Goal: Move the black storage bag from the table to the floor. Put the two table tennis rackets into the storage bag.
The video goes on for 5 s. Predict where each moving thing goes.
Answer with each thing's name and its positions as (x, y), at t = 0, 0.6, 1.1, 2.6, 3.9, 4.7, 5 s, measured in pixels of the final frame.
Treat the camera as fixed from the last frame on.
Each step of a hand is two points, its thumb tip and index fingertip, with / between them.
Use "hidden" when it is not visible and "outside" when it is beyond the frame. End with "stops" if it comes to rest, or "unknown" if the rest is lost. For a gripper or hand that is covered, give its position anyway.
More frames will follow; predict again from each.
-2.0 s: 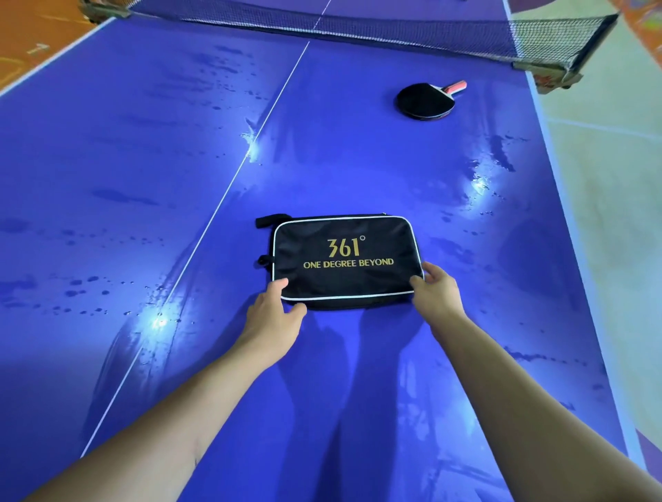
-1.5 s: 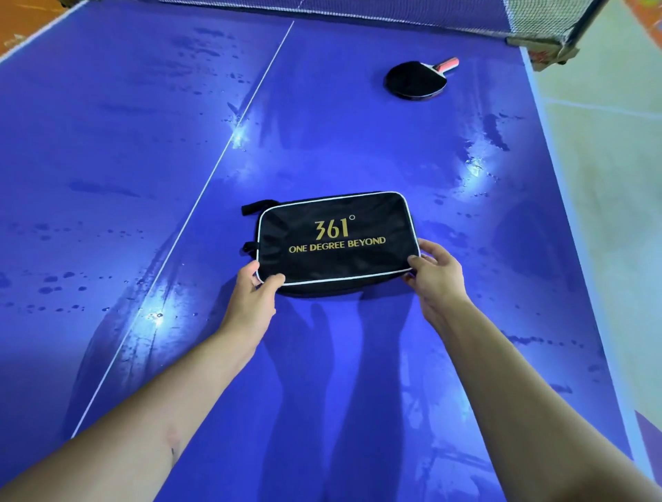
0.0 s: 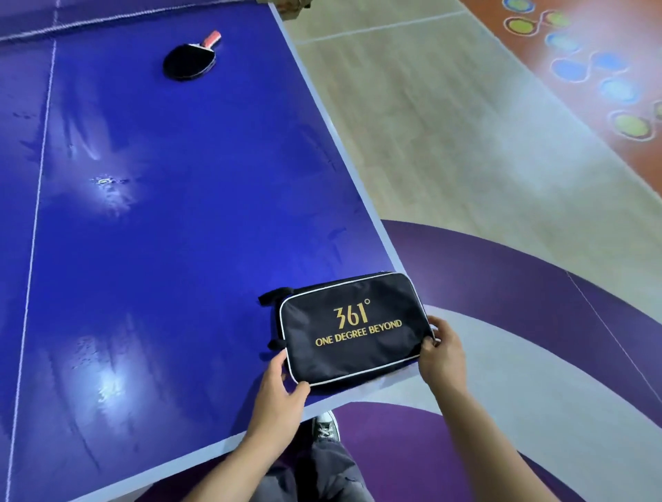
left hand: (304, 381)/(291, 346) (308, 391)/(303, 362) (326, 409)/(333, 373) (467, 146)/(453, 135) outside outside outside
right hand: (430, 341)/(423, 319) (406, 352)/(426, 325) (372, 394)/(378, 355) (493, 120)/(477, 104) outside outside outside

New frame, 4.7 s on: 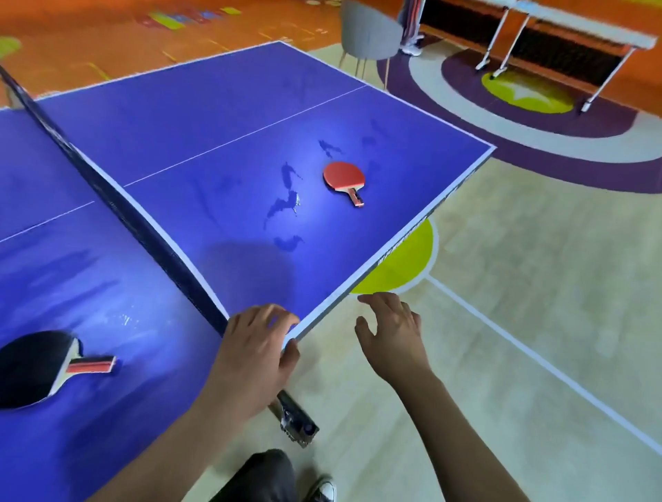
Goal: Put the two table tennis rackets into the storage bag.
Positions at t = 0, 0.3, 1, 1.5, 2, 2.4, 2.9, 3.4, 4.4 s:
red table tennis racket: (345, 179) (345, 179) (345, 177) (344, 183) (279, 199) (176, 239) (110, 297) (100, 321) (35, 382)
black table tennis racket: (41, 368) (41, 368) (41, 368) (41, 368) (41, 368) (41, 368) (41, 368) (12, 401) outside
left hand: (290, 342)/(293, 326) (308, 273)/(309, 265) (312, 239)/(311, 234) (307, 241)/(302, 246) (267, 259)/(262, 251) (183, 317)/(172, 311) (124, 363)/(104, 347) (60, 434)/(56, 429) outside
right hand: (363, 320)/(361, 300) (359, 257)/(357, 245) (353, 197)/(355, 189) (359, 200)/(363, 195) (301, 218)/(307, 215) (215, 256)/(218, 245) (143, 313)/(149, 301) (124, 343)/(134, 330) (80, 395)/(91, 379)

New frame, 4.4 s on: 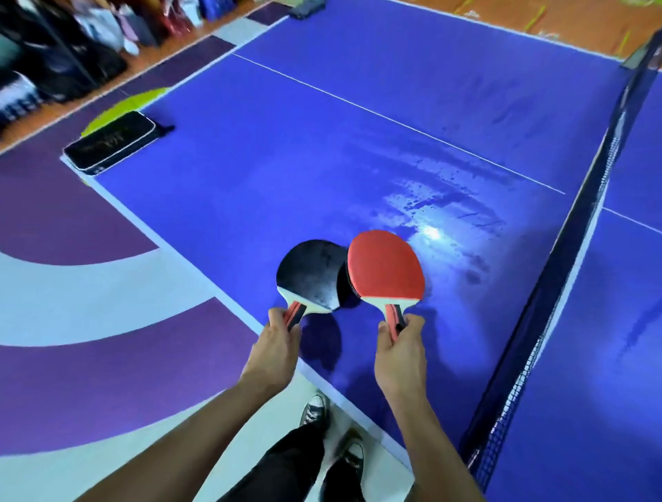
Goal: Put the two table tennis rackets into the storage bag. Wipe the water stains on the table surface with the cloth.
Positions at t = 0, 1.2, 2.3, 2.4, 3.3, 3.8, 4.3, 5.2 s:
red table tennis racket: (387, 275) (117, 194) (139, 126) (130, 127) (103, 136) stops
black table tennis racket: (311, 279) (16, 230) (98, 122) (97, 126) hidden hidden hidden hidden
left hand: (293, 323)/(287, 325) outside (62, 133)/(56, 132) (65, 137)/(58, 135) (34, 147)/(51, 145) (18, 121)/(36, 118) outside/(9, 67) (55, 2)/(66, 4)
right hand: (385, 322)/(399, 320) (102, 224)/(115, 223) (110, 140)/(113, 142) (100, 141)/(102, 142) (67, 145)/(85, 152) (45, 126)/(63, 123) (26, 81)/(46, 73) (83, 14)/(98, 10)

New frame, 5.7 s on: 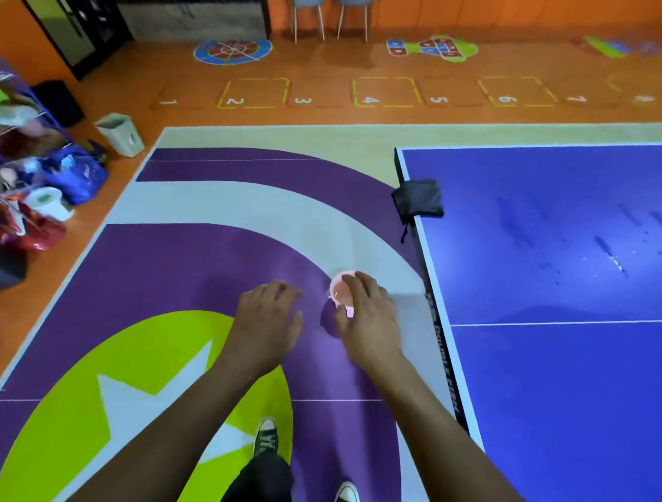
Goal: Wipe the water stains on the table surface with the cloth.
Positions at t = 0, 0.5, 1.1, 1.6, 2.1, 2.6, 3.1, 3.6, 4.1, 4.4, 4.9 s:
dark gray cloth: (419, 200) (419, 200) (419, 200) (419, 200) (420, 197) (415, 217) (413, 222) (426, 292) (442, 352) (427, 296) (407, 224)
left hand: (297, 316)/(299, 299) (283, 178)/(288, 171) (330, 120)/(336, 118) (379, 104)/(386, 103) (421, 126)/(427, 131) (437, 154)/(443, 161) (460, 188)/(465, 202) (470, 219)/(482, 233) (474, 221)/(483, 235) (473, 221)/(482, 235) (471, 211)/(480, 225)
right hand: (341, 308)/(347, 279) (314, 201)/(320, 185) (350, 137)/(359, 126) (394, 128)/(407, 123) (416, 158)/(434, 163) (420, 189)/(433, 199) (436, 194)/(432, 209) (452, 256)/(453, 274) (465, 306)/(469, 327) (449, 255)/(455, 271) (428, 190)/(428, 202)

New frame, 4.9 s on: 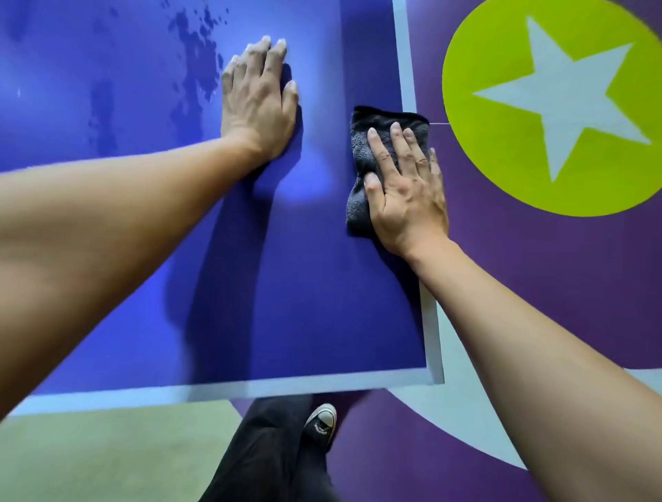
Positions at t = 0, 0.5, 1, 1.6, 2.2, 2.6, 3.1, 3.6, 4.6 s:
dark gray cloth: (388, 174) (406, 312) (362, 311) (352, 184) outside outside (307, 107) (289, 280) (250, 136)
left hand: (286, 87)/(276, 51) (287, 318)/(282, 273) (229, 336)/(226, 292) (190, 150)/(182, 118) (176, 53)/(170, 29) (179, 56)/(171, 28) (178, 64)/(167, 30) (120, 334)/(115, 284) (69, 54)/(67, 26)
right hand: (373, 176)/(378, 132) (385, 348)/(394, 297) (301, 350)/(305, 295) (286, 171)/(302, 122) outside outside (232, 80)/(243, 37) (201, 294)/(215, 240) (156, 96)/(171, 52)

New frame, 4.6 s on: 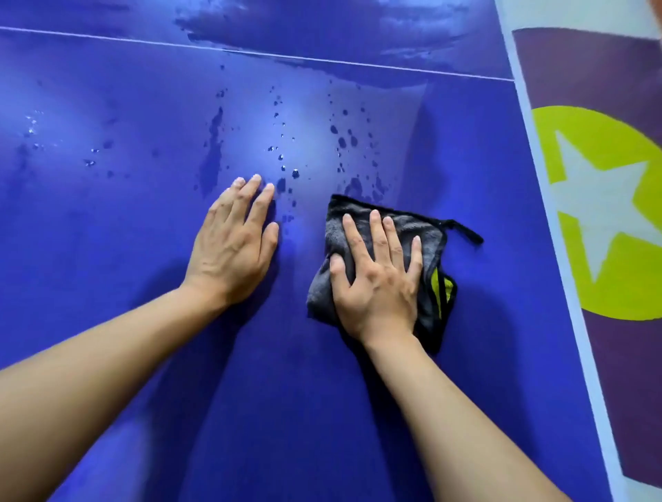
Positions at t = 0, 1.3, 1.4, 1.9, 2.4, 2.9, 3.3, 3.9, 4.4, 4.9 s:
dark gray cloth: (382, 271) (326, 230) (320, 275) outside (273, 468) (278, 215) (285, 74) (240, 121) (204, 323) outside
left hand: (272, 223)/(261, 189) (242, 237)/(243, 208) (228, 312)/(224, 274) outside (158, 482)/(171, 425) (164, 192)/(158, 159) (163, 181)/(161, 152) (157, 175)/(157, 148) (99, 407)/(115, 358) outside
right hand: (338, 258)/(353, 217) (284, 227)/(286, 190) (274, 273)/(276, 232) outside (218, 456)/(230, 396) (236, 207)/(244, 170) (249, 71)/(255, 45) (201, 123)/(195, 93) (150, 336)/(148, 284) outside

